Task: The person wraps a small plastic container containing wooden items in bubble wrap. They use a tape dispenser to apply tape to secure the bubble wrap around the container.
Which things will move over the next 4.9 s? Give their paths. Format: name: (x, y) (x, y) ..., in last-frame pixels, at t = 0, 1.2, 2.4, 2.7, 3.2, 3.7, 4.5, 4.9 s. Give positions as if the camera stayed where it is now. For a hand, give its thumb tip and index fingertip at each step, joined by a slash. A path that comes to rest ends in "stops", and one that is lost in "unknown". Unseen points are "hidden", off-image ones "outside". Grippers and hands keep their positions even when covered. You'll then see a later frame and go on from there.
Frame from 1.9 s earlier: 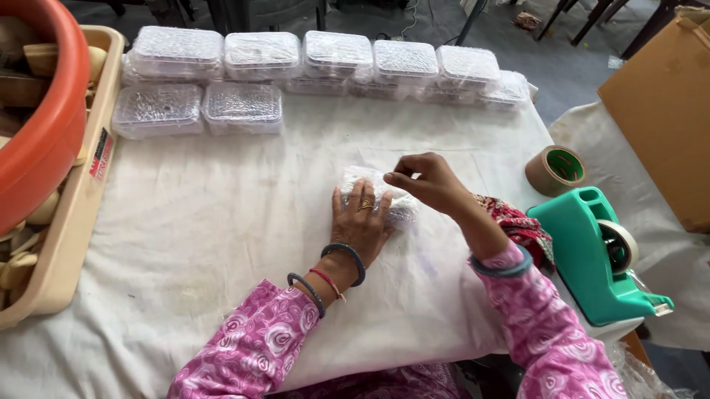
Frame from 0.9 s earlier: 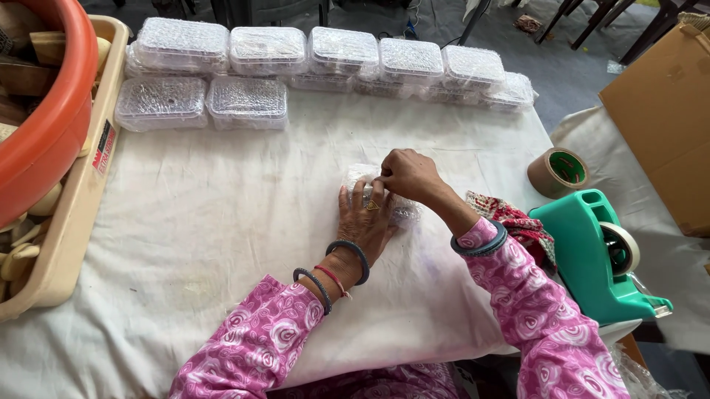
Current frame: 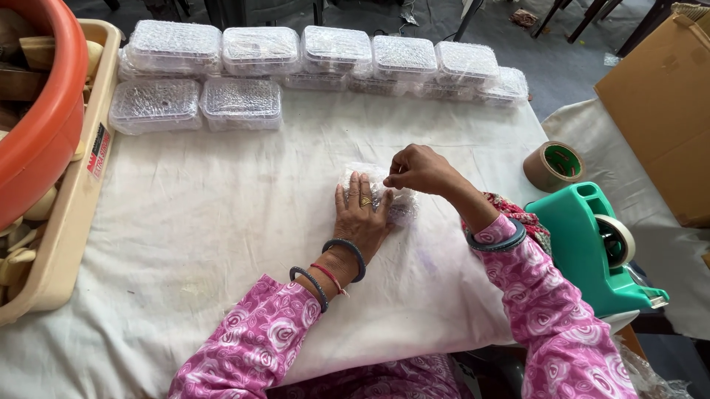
bubble-wrapped plastic container: (378, 195) (382, 193) (380, 194) (380, 195) (381, 191) (378, 190) (381, 196) (369, 182)
left hand: (393, 224)/(389, 187) (395, 221)/(383, 195) (395, 220)/(383, 193) (394, 223)/(385, 192) (396, 223)/(385, 188) (362, 176)/(360, 163) (361, 189)/(365, 175) (356, 183)/(345, 159)
right hand: (387, 182)/(394, 181) (403, 192)/(413, 170) (372, 176)/(376, 169) (372, 176)/(377, 174) (375, 171)/(379, 153) (383, 190)/(376, 178) (402, 195)/(404, 167) (394, 181)/(386, 161)

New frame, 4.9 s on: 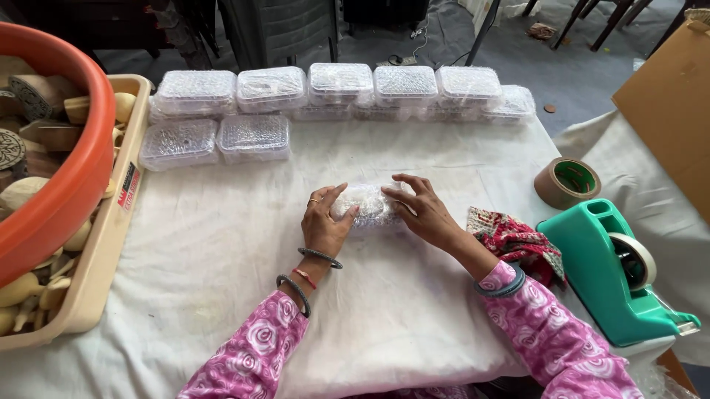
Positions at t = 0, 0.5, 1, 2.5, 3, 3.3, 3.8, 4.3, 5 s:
strip of clear tape: hidden hidden hidden (700, 335) (691, 342) (646, 289) (362, 196) stops
left hand: (357, 209)/(346, 187) (357, 211)/(347, 198) (358, 219)/(351, 201) (356, 218)/(350, 200) (355, 215)/(345, 192) (352, 215)/(344, 202) (357, 214)/(348, 200) stops
right hand: (394, 205)/(385, 186) (458, 214)/(452, 192) (684, 278)/(685, 274) (709, 350)/(703, 340) (702, 351)/outside (661, 303)/(669, 297) (362, 191)/(366, 189) (361, 191)/(364, 189) (364, 186)/(368, 184)

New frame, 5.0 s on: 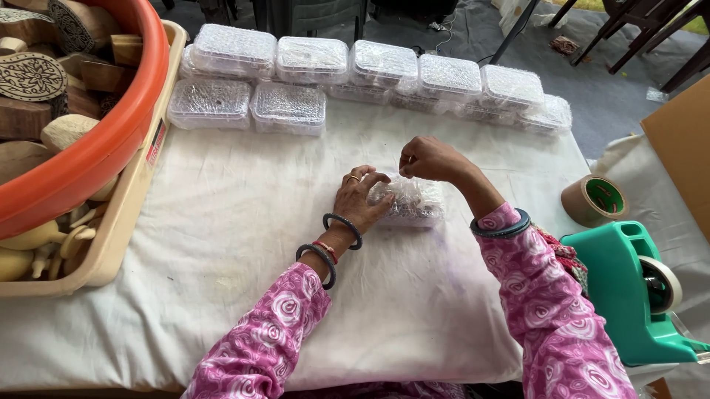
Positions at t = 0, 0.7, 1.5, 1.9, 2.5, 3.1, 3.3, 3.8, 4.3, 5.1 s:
left hand: (393, 199)/(387, 182) (393, 198)/(391, 178) (392, 198)/(390, 178) (392, 198)/(389, 178) (393, 197)/(390, 177) (406, 217)/(414, 195) (405, 220)/(416, 195) (398, 219)/(406, 206) (395, 224)/(406, 208) (392, 224)/(405, 208)
right hand: (401, 172)/(404, 170) (427, 164)/(429, 154) (424, 208)/(424, 193) (422, 211)/(418, 204) (417, 201)/(423, 200) (430, 224)/(423, 205) (430, 227)/(419, 211) outside (694, 341)/(684, 337) (706, 384)/(706, 373)

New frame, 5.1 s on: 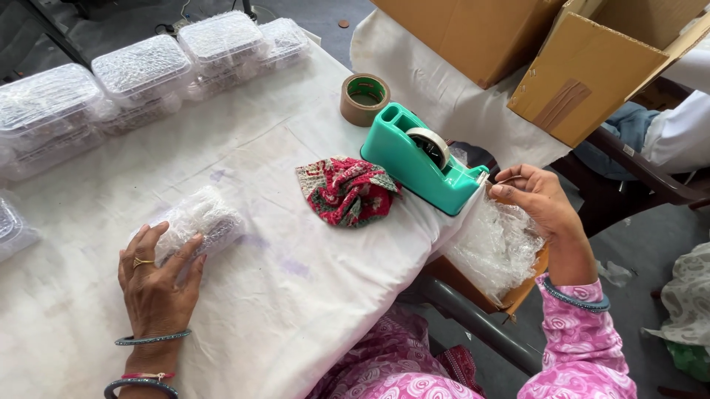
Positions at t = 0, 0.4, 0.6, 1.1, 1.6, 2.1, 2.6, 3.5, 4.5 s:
strip of clear tape: (488, 185) (495, 180) (486, 177) (202, 223) (193, 224) (193, 223) (194, 223) (190, 226) hidden
right hand: (497, 190)/(495, 179) (502, 182)/(504, 178) (492, 179)/(494, 173) (203, 220)/(205, 214) (195, 219)/(199, 215) (196, 217)/(200, 212) (195, 218)/(195, 213) (186, 225)/(188, 214) (199, 187)/(192, 191)

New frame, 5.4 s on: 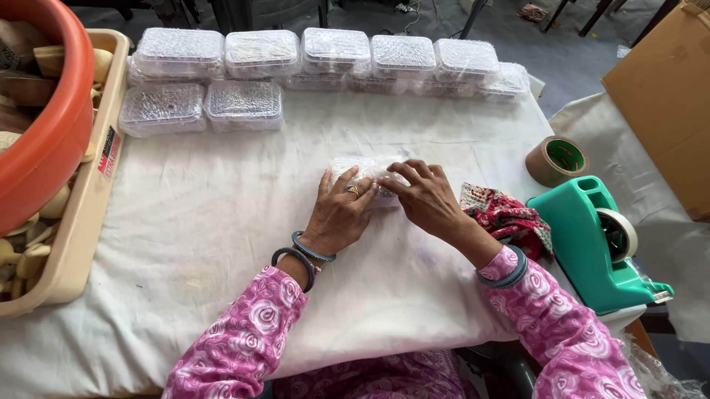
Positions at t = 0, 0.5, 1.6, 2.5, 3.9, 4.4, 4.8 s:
bubble-wrapped plastic container: (371, 182) (372, 183) (371, 184) (369, 183) (370, 181) (373, 178) (370, 165)
left hand: (369, 213)/(376, 187) (369, 216)/(376, 188) (371, 214)/(377, 188) (370, 210)/(376, 187) (370, 214)/(374, 185) (351, 174)/(344, 158) (341, 180)/(326, 145)
right hand: (400, 192)/(381, 176) (404, 179)/(401, 169) (385, 175)/(389, 174) (387, 176)/(391, 177) (379, 181)/(393, 151) (401, 164)/(407, 157) (390, 183)/(400, 146)

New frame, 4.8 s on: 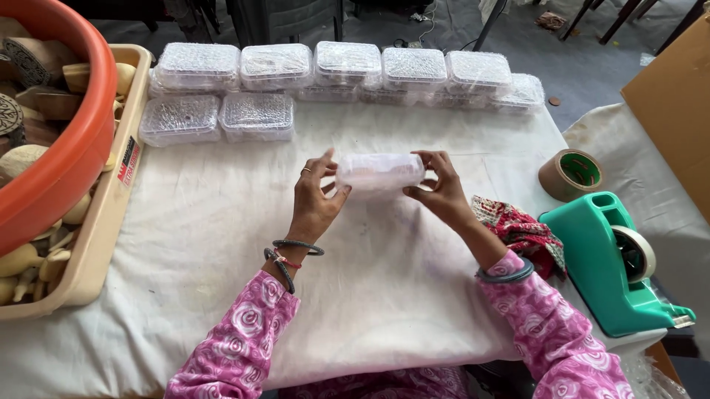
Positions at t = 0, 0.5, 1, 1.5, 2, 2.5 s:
bubble-wrapped plastic container: (379, 173) (376, 188) (374, 188) (377, 199) (382, 197) (381, 203)
left hand: (350, 188)/(336, 153) (362, 193)/(340, 161) (365, 198)/(338, 155) (344, 174)/(331, 164) (351, 175)/(355, 169) (359, 185)/(350, 166)
right hand: (399, 191)/(410, 154) (400, 196)/(402, 159) (392, 200)/(406, 160) (409, 188)/(407, 170) (413, 183)/(408, 172) (408, 192)/(398, 191)

